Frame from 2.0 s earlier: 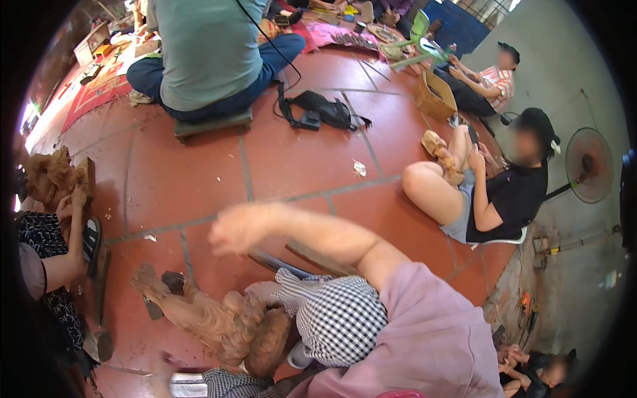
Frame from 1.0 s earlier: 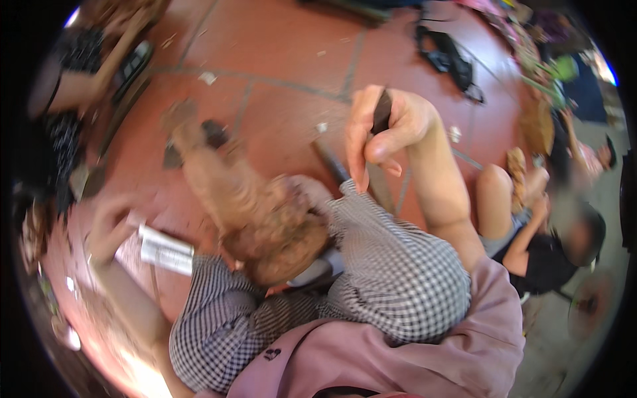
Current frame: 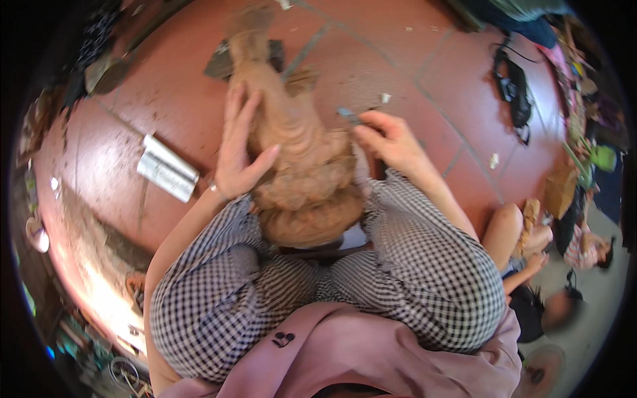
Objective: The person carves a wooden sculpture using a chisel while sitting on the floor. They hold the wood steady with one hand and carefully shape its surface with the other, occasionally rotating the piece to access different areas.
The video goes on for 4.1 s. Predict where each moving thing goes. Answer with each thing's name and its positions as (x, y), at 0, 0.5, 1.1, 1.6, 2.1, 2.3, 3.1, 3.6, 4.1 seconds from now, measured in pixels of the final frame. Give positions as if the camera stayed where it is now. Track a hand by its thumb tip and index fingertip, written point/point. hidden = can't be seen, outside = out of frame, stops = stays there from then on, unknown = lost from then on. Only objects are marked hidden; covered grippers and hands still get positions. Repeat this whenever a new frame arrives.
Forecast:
carved wooden statue: (294, 139) (291, 137) (288, 138) (289, 140) (281, 133) (291, 132) (285, 126) (293, 142) (308, 160)
flat pointed metal chisel blade: (356, 119) (355, 126) (380, 115) (348, 129) (392, 143) (451, 149) (364, 268) (405, 152) (351, 180)
left hand: (275, 146)/(256, 91) (275, 157)/(236, 101) (272, 159)/(236, 103) (251, 153)/(245, 121) (285, 207)/(296, 192) (289, 204)/(299, 191) (281, 201)/(292, 183) (261, 194)/(279, 155) (135, 101)/(150, 78)
right hand: (358, 131)/(355, 126) (357, 136)/(353, 121) (376, 83)/(365, 111) (337, 111)/(320, 128) (349, 160)/(362, 153) (413, 177)/(421, 176) (397, 237)/(323, 265) (414, 103)/(382, 155) (391, 115)/(365, 165)

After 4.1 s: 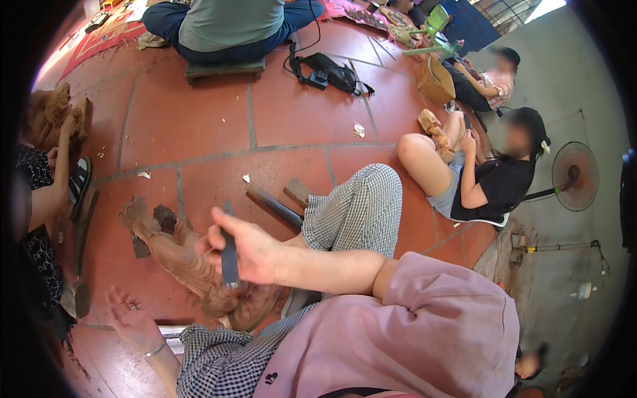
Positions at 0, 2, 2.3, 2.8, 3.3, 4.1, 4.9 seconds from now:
carved wooden statue: (199, 267) (186, 269) stops
flat pointed metal chisel blade: (229, 257) (226, 264) (227, 263) (230, 261) (234, 272) stops
left hand: (108, 306)/(106, 287) (225, 304)/(218, 284) stops
right hand: (218, 205)/(223, 244) (206, 273)/(210, 264) (207, 266)/(207, 259) (210, 269)/(210, 258) (213, 277)/(212, 265) stops

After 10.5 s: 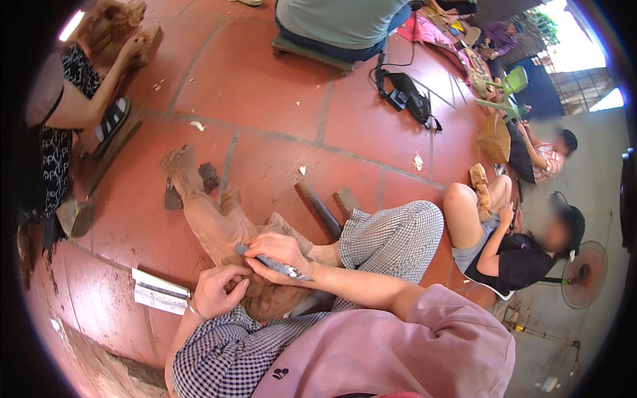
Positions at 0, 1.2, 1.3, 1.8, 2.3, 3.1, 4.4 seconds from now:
flat pointed metal chisel blade: (274, 265) (272, 230) (275, 229) (267, 249) (271, 253) (270, 239) (274, 242)
right hand: (251, 260)/(253, 254) (249, 231)/(253, 225) (248, 229)/(250, 222) (246, 242)/(243, 238) (251, 242)/(243, 240) (247, 236)/(246, 234) (251, 236)/(246, 235)

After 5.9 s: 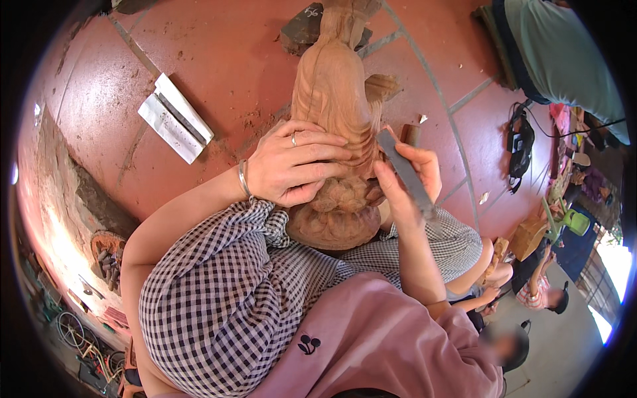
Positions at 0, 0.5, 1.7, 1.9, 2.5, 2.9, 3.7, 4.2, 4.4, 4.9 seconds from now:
flat pointed metal chisel blade: (405, 172) (374, 192) (323, 181) (336, 187) (351, 192) (425, 153) (400, 144) (396, 173) (378, 192) (374, 189)
left hand: (320, 170)/(345, 166) (336, 165)/(371, 133) (334, 191)/(347, 179) (335, 187)/(356, 175) (343, 187)/(369, 174) (367, 176)/(386, 152) (347, 139)/(351, 140) (340, 136)/(353, 119) (340, 163)/(375, 133) (332, 161)/(371, 124)
right hand: (379, 161)/(393, 152) (359, 160)/(366, 144) (347, 166)/(345, 143) (356, 158)/(353, 138) (359, 157)/(355, 134) (389, 147)/(391, 133) (395, 138)/(395, 132) (373, 164)/(378, 151) (366, 162)/(370, 146) (366, 161)/(366, 139)

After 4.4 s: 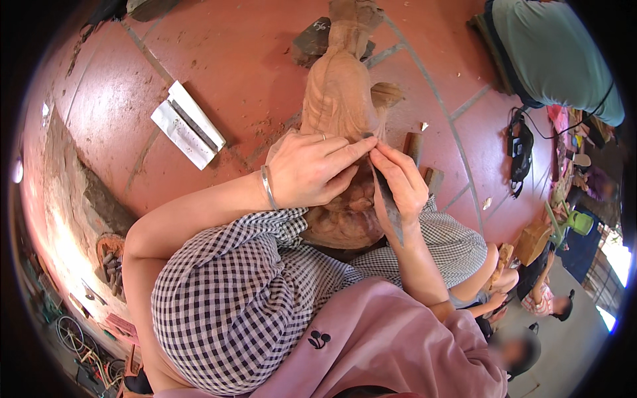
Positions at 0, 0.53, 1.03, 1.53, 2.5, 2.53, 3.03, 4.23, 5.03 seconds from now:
flat pointed metal chisel blade: (386, 191) (382, 189) (383, 188) (395, 185) (407, 167) (407, 167) (410, 168) (404, 168) (396, 179)
left hand: (351, 164)/(383, 135) (343, 163)/(378, 127) (344, 166)/(380, 132) (350, 173)/(389, 134) (343, 191)/(379, 138) (345, 191)/(382, 139) (344, 191)/(379, 141) (347, 187)/(377, 137) (343, 181)/(369, 143)
right hand: (374, 164)/(378, 148) (375, 163)/(374, 142) (377, 162)/(377, 147) (381, 159)/(381, 149) (383, 147)/(390, 149) (381, 149)/(390, 150) (384, 149)/(391, 148) (381, 150)/(390, 149) (377, 152)/(383, 153)

